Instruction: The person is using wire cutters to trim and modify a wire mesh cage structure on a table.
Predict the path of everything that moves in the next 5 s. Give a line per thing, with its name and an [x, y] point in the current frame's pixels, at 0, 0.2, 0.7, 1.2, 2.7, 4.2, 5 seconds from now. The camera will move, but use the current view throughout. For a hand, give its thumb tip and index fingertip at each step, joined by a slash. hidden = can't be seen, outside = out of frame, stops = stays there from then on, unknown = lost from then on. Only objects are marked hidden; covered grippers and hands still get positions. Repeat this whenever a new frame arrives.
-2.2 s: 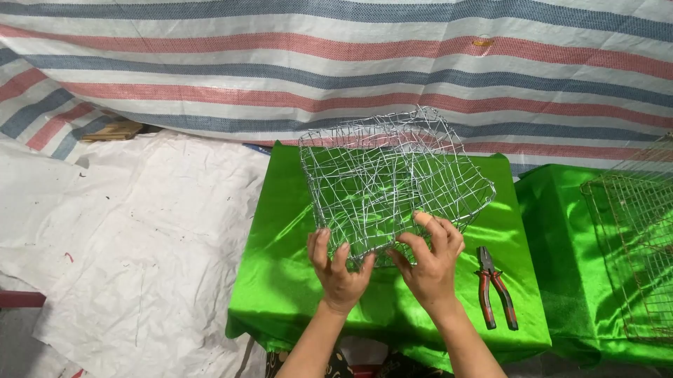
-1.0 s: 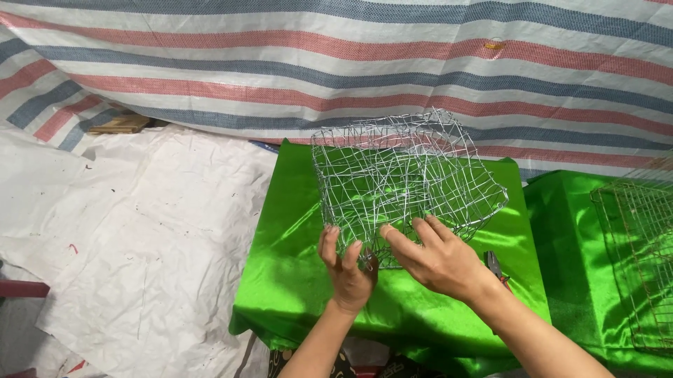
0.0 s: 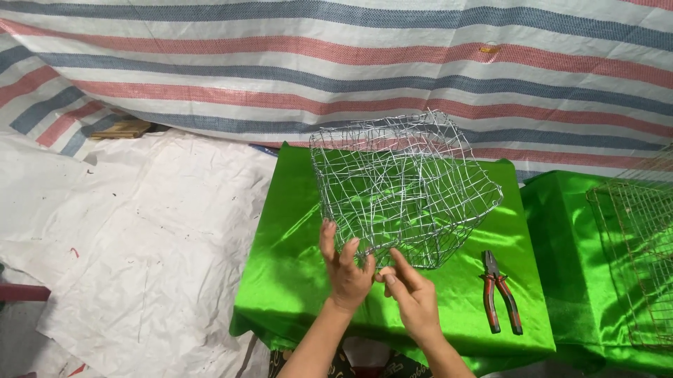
silver wire mesh cage: [400, 189] [401, 188] [400, 188] [399, 186] [400, 187] [400, 189] [399, 174]
left hand: [367, 249]/[355, 240] [377, 251]/[358, 239] [373, 248]/[358, 242] [373, 249]/[361, 239] [348, 278]/[330, 263] [372, 269]/[339, 247] [378, 249]/[345, 216]
right hand: [388, 278]/[395, 249] [389, 275]/[397, 249] [386, 270]/[389, 247] [394, 240]/[388, 237] [406, 274]/[406, 271] [382, 265]/[378, 257] [379, 263]/[391, 251]

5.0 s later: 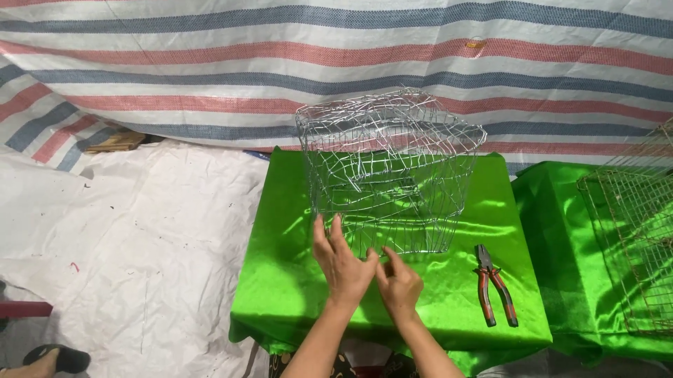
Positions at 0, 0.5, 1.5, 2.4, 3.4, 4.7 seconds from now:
left hand: [370, 248]/[335, 216] [366, 261]/[341, 235] [364, 250]/[349, 230] [365, 258]/[352, 239] [374, 246]/[349, 225] [373, 266]/[370, 257]
right hand: [373, 261]/[384, 249] [379, 249]/[383, 245] [379, 247]/[383, 244] [383, 235]/[385, 241] [379, 246]/[385, 238] [391, 280]/[397, 264]

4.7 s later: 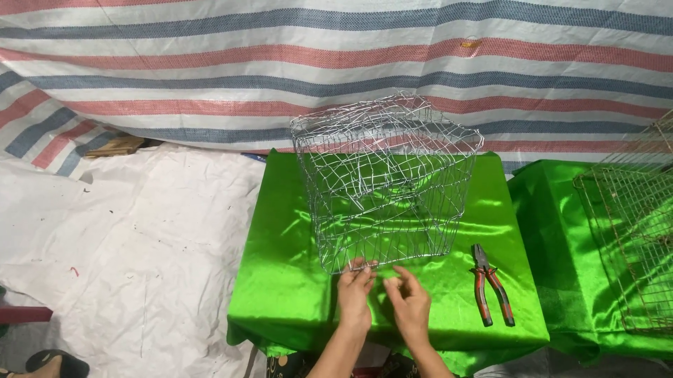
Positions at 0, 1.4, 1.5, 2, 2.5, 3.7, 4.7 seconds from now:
silver wire mesh cage: [384, 178] [385, 181] [383, 182] [383, 183] [384, 186] [387, 186] [394, 200]
red-handled wire cutters: [485, 275] [487, 275] [486, 276] [496, 296] [395, 313] [408, 307] [395, 329]
left hand: [368, 270]/[365, 260] [368, 269]/[374, 265] [368, 269]/[374, 266] [368, 269]/[372, 266] [366, 275]/[374, 274] [365, 274]/[370, 271] [372, 293]/[376, 289]
right hand: [387, 283]/[394, 268] [472, 287]/[497, 287] [472, 285]/[493, 284] [506, 305]/[483, 294] [399, 349]/[390, 333] [411, 348]/[404, 339] [406, 361]/[380, 333]

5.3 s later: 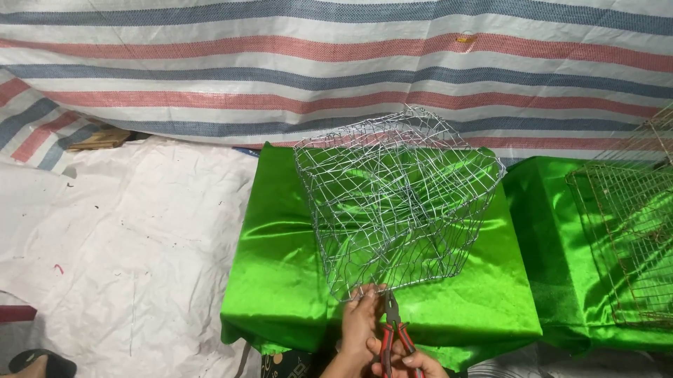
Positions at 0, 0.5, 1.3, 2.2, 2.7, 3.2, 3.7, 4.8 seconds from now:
right hand: [406, 360]/[380, 334] [407, 362]/[379, 338] [415, 361]/[409, 355] [408, 366]/[380, 343] [412, 371]/[407, 361] outside/[407, 369] [402, 376]/[396, 358] [397, 364]/[397, 356]

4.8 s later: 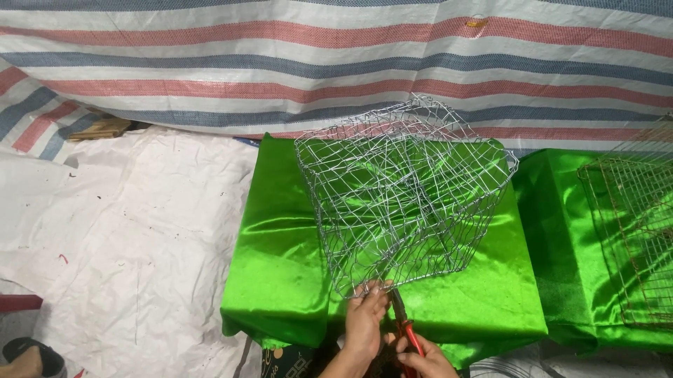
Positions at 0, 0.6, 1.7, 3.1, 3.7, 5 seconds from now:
silver wire mesh cage: [401, 190] [399, 188] [398, 189] [398, 193] [398, 197] [403, 206]
red-handled wire cutters: [404, 324] [407, 321] [401, 324] [413, 317] [417, 305] [384, 317]
left hand: [376, 290]/[379, 284] [371, 287]/[374, 282] [372, 290]/[378, 288] [370, 292]/[376, 287] [366, 292]/[371, 287] [353, 298]/[342, 286]
right hand: [398, 357]/[398, 350] [414, 353]/[408, 351] [406, 356]/[406, 356] [419, 344]/[419, 345] [429, 313]/[427, 309] [385, 336]/[387, 314]

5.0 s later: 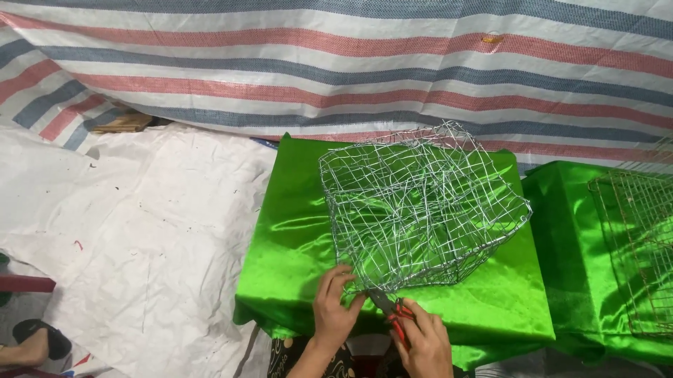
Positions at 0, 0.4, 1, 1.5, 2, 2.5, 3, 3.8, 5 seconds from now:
left hand: [364, 291]/[355, 278] [367, 290]/[352, 272] [366, 288]/[356, 277] [386, 290]/[369, 274] [375, 300]/[374, 293] [351, 293]/[359, 287] [354, 278]/[356, 265] [382, 289]/[380, 273] [393, 300]/[382, 272]
right hand: [393, 331]/[396, 310] [394, 338]/[396, 309] [393, 338]/[393, 308] [395, 339]/[393, 307] [396, 339]/[395, 311] [395, 345]/[396, 314] [376, 350]/[373, 325] [386, 353]/[384, 331] [377, 341]/[388, 310]

